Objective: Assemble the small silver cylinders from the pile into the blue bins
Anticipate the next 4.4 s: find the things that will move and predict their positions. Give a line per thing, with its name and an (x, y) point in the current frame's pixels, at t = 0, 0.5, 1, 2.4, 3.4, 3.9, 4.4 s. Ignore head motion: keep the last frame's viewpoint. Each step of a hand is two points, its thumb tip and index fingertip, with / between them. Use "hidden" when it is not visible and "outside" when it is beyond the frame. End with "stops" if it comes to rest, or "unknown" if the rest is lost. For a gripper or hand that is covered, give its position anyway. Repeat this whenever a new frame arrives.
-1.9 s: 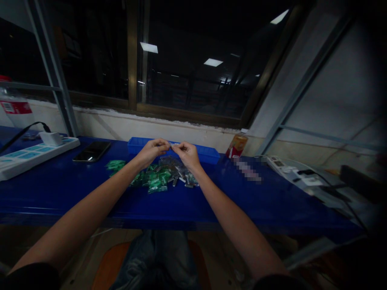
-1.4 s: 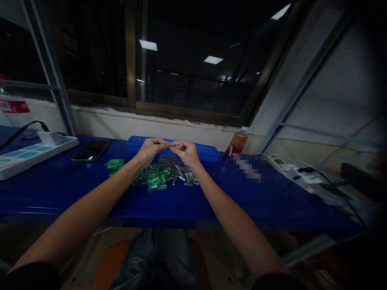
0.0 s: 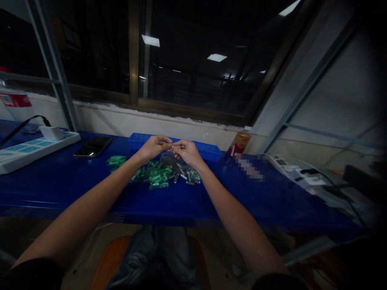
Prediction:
small clear plastic bag: (172, 147) (174, 147) (172, 147) (175, 144) (175, 149) (176, 149) (221, 140)
left hand: (173, 146)/(172, 144) (176, 149)/(174, 144) (173, 145)/(173, 143) (177, 148)/(174, 144) (172, 150)/(174, 148) (170, 148)/(176, 147) (183, 169)/(185, 165)
right hand: (170, 147)/(172, 148) (172, 145)/(173, 147) (171, 142)/(171, 147) (175, 140)/(176, 147) (174, 142)/(175, 148) (175, 144)/(175, 145) (225, 140)/(224, 135)

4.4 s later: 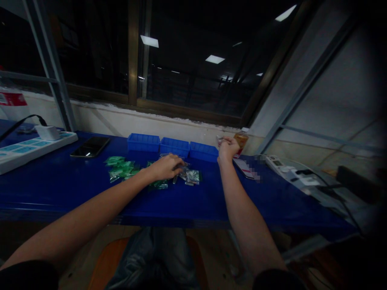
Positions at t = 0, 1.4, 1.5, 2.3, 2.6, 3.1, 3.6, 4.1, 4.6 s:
small clear plastic bag: hidden (181, 159) (178, 156) (171, 144) stops
left hand: (182, 170)/(183, 166) (179, 158)/(185, 153) (176, 155)/(181, 151) (170, 147)/(167, 139) (169, 148)/(169, 139) (167, 147)/(169, 146) (169, 147)/(168, 151) stops
right hand: (223, 141)/(222, 136) (193, 144)/(192, 147) (189, 144)/(188, 148) (176, 150)/(176, 153) (175, 151)/(174, 153) (175, 151)/(174, 155) (177, 149)/(178, 152) stops

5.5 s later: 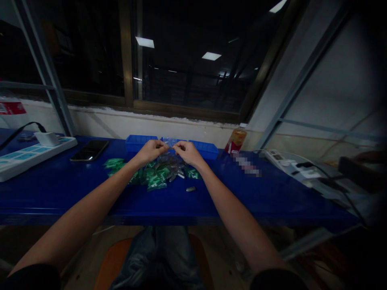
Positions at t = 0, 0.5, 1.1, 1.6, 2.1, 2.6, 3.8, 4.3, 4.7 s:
small clear plastic bag: (170, 144) (171, 143) (170, 142) (170, 141) (169, 141) (167, 142) (203, 131) hidden hidden
left hand: (170, 148)/(167, 151) (170, 148)/(168, 148) (167, 145)/(167, 144) (168, 143)/(167, 141) (167, 143)/(165, 142) (167, 145)/(163, 147) (161, 150)/(161, 151) (162, 165)/(155, 166) (161, 163)/(157, 163)
right hand: (174, 146)/(174, 151) (175, 143)/(175, 147) (172, 144)/(172, 146) (172, 144)/(172, 146) (171, 144)/(172, 148) (170, 146)/(170, 149) (208, 132)/(208, 133) (193, 143)/(194, 144) (188, 144)/(188, 144)

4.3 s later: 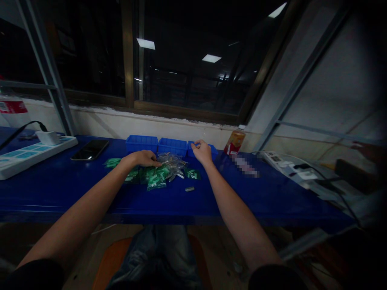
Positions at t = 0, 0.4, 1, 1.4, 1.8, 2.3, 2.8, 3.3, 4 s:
small clear plastic bag: hidden hidden (165, 158) (164, 160) (168, 152) (170, 149) stops
left hand: (162, 165)/(155, 166) (161, 164)/(156, 164) (156, 163)/(159, 163) (157, 168)/(157, 166) (162, 153)/(166, 153) (170, 146)/(169, 147) (167, 145)/(170, 142) (167, 140)/(164, 150) (167, 145)/(166, 151)
right hand: (193, 144)/(194, 145) (188, 145)/(188, 145) (173, 152)/(173, 152) (169, 155)/(169, 155) (167, 156)/(166, 151) (166, 152)/(168, 147) (169, 146)/(169, 150) (169, 148)/(169, 145) (170, 147)/(171, 147)

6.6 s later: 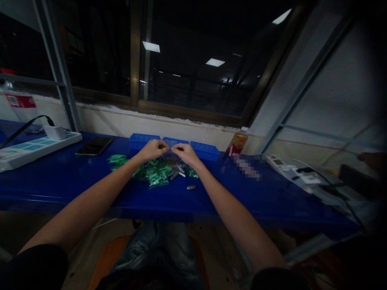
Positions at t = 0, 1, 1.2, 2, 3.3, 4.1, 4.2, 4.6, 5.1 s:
small clear plastic bag: (169, 149) (171, 147) (172, 147) (170, 146) (176, 142) (203, 141) (202, 142) (205, 144) (207, 143)
left hand: (169, 149)/(168, 151) (168, 147)/(168, 144) (169, 149)/(170, 146) (164, 144)/(171, 141) (171, 145)/(173, 144) (172, 162)/(174, 153) (171, 162)/(174, 153) (171, 161)/(170, 158) (172, 160)/(171, 157)
right hand: (172, 149)/(171, 151) (176, 151)/(172, 149) (173, 149)/(173, 152) (172, 145)/(172, 146) (179, 137)/(176, 147) (204, 144)/(205, 139) (205, 144)/(205, 140) (208, 142)/(209, 139) (209, 144)/(211, 139)

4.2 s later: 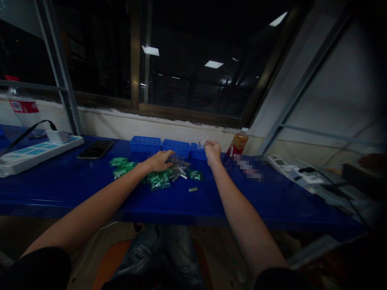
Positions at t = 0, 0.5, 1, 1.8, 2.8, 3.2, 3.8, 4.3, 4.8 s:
left hand: (172, 164)/(175, 155) (172, 163)/(171, 160) (173, 162)/(172, 159) (169, 155)/(170, 155) (171, 147)/(170, 150) (169, 146)/(168, 148) (167, 145)/(168, 143) (170, 145)/(169, 145) (171, 144)/(170, 144)
right hand: (205, 145)/(205, 141) (208, 144)/(209, 140) (209, 146)/(211, 141) (208, 144)/(210, 143) (178, 145)/(176, 149) (176, 148)/(175, 150) (178, 147)/(176, 148) (177, 146)/(177, 148) (178, 144)/(178, 146)

